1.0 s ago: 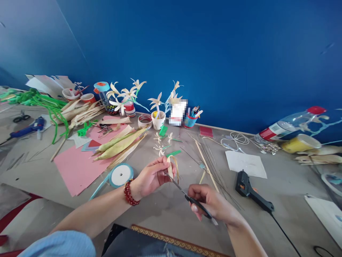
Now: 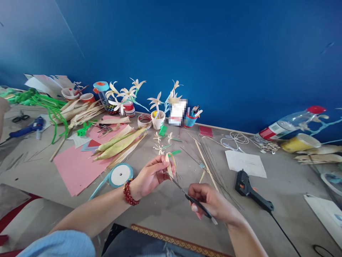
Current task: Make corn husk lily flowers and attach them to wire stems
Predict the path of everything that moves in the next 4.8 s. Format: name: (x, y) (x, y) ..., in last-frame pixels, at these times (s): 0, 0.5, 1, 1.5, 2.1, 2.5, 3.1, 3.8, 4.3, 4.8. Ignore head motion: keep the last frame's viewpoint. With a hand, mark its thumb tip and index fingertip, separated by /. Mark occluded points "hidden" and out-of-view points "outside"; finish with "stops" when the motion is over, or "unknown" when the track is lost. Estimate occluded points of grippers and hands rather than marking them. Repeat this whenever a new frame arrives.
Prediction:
black-handled scissors: (187, 196) (191, 197) (184, 185) (182, 187) (191, 189) (185, 188) stops
small corn husk petal piece: (169, 167) (168, 165) (167, 161) (166, 160) (171, 162) stops
left hand: (169, 163)/(165, 168) (167, 161)/(163, 166) (166, 160)/(164, 163) (165, 160)/(163, 164) (169, 168)/(169, 171) (173, 170)/(171, 174) (172, 170)/(169, 174) (173, 170)/(170, 174) (172, 169)/(170, 174) (173, 172)/(173, 176)
right hand: (189, 206)/(196, 204) (189, 208)/(200, 204) (187, 196)/(188, 194) (183, 198)/(185, 196) (192, 201)/(198, 198) (187, 199)/(191, 197) (184, 196)/(188, 198) (183, 197)/(188, 198) (183, 196)/(188, 198) (183, 194)/(189, 197)

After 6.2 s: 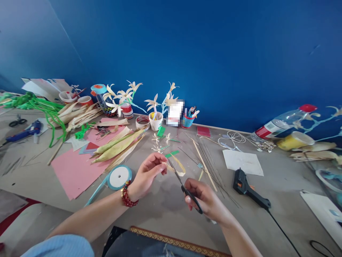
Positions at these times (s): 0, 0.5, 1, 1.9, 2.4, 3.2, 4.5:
black-handled scissors: (184, 187) (183, 187) (185, 189) (196, 176) (178, 187) stops
small corn husk petal piece: (168, 166) (167, 166) (168, 169) (178, 179) (167, 165) stops
left hand: (166, 164)/(166, 161) (164, 163)/(164, 154) (165, 164)/(165, 154) (178, 182)/(176, 184) (168, 167)/(165, 170) stops
right hand: (183, 196)/(190, 197) (182, 196)/(190, 198) (183, 197)/(194, 198) (183, 185)/(190, 180) (177, 196)/(182, 195) (176, 196)/(184, 197) (177, 195)/(186, 198)

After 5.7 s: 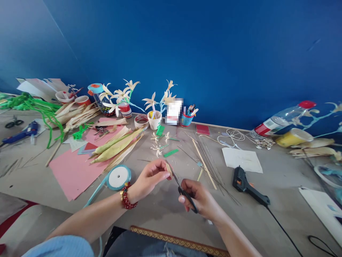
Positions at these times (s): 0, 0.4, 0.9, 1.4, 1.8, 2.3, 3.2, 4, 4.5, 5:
black-handled scissors: (181, 188) (182, 189) (183, 189) (183, 190) (187, 185) (192, 183) (179, 186) stops
small corn husk petal piece: (168, 169) (169, 171) (170, 171) (170, 172) (171, 176) (177, 189) (168, 165) stops
left hand: (170, 173)/(168, 176) (170, 174)/(168, 178) (171, 175)/(169, 178) (170, 175)/(166, 178) (172, 179)/(168, 181) (176, 189)/(174, 189) (167, 169)/(164, 171) stops
right hand: (177, 198)/(187, 197) (178, 198)/(189, 197) (179, 197)/(191, 196) (181, 197)/(190, 197) (182, 195)/(192, 192) (181, 191)/(185, 184) (178, 194)/(182, 193) (174, 198)/(181, 194) stops

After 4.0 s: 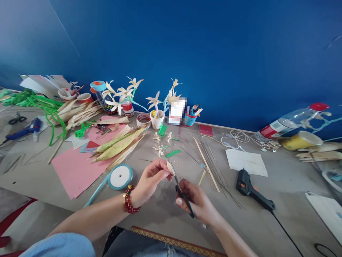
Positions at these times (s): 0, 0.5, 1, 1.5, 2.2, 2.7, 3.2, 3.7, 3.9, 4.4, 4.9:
small corn husk petal piece: (170, 168) (170, 167) (170, 167) (169, 166) (169, 167) (171, 170) (172, 173) (173, 174) stops
left hand: (169, 170)/(166, 171) (170, 170)/(167, 173) (170, 170)/(166, 172) (170, 170)/(166, 172) (169, 170)/(166, 172) (172, 174)/(169, 176) (173, 175)/(169, 178) (174, 177)/(170, 180) stops

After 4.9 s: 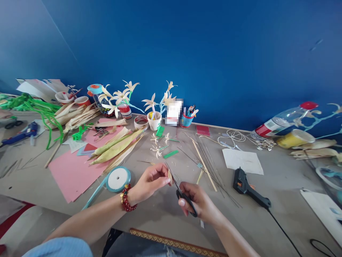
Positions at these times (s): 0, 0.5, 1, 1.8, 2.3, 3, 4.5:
black-handled scissors: (180, 191) (179, 191) (184, 189) (196, 179) (217, 202) (220, 194) (218, 196)
small corn husk petal piece: (170, 176) (170, 176) (170, 177) (170, 172) (171, 173) (164, 164) (179, 186)
left hand: (171, 178)/(166, 180) (171, 179)/(166, 181) (170, 179)/(166, 181) (168, 172)/(167, 177) (170, 173)/(167, 178) (163, 164)/(162, 168) (175, 185)/(173, 187)
right hand: (178, 200)/(186, 200) (177, 200)/(186, 200) (180, 198)/(191, 196) (189, 182)/(199, 184) (213, 204)/(227, 212) (221, 199)/(226, 203) (182, 185)/(185, 190)

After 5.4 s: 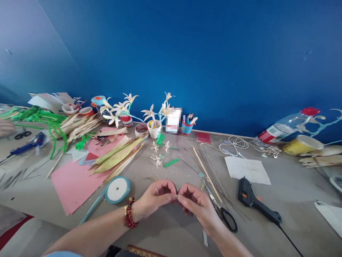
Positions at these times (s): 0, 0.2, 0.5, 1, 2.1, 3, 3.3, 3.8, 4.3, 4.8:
left hand: (176, 197)/(174, 197) (176, 199)/(172, 198) (173, 196)/(170, 194) (176, 199)/(173, 196) (174, 193)/(172, 197) (172, 193)/(170, 196) (176, 199)/(174, 199) (174, 191)/(173, 194) (171, 190)/(171, 194) (176, 198)/(173, 201)
right hand: (178, 196)/(181, 202) (180, 197)/(183, 203) (186, 194)/(188, 198) (178, 196)/(182, 200) (183, 191)/(184, 194) (182, 195)/(185, 200) (178, 197)/(182, 203) (181, 193)/(185, 198) (182, 193)/(185, 198) (178, 199)/(183, 202)

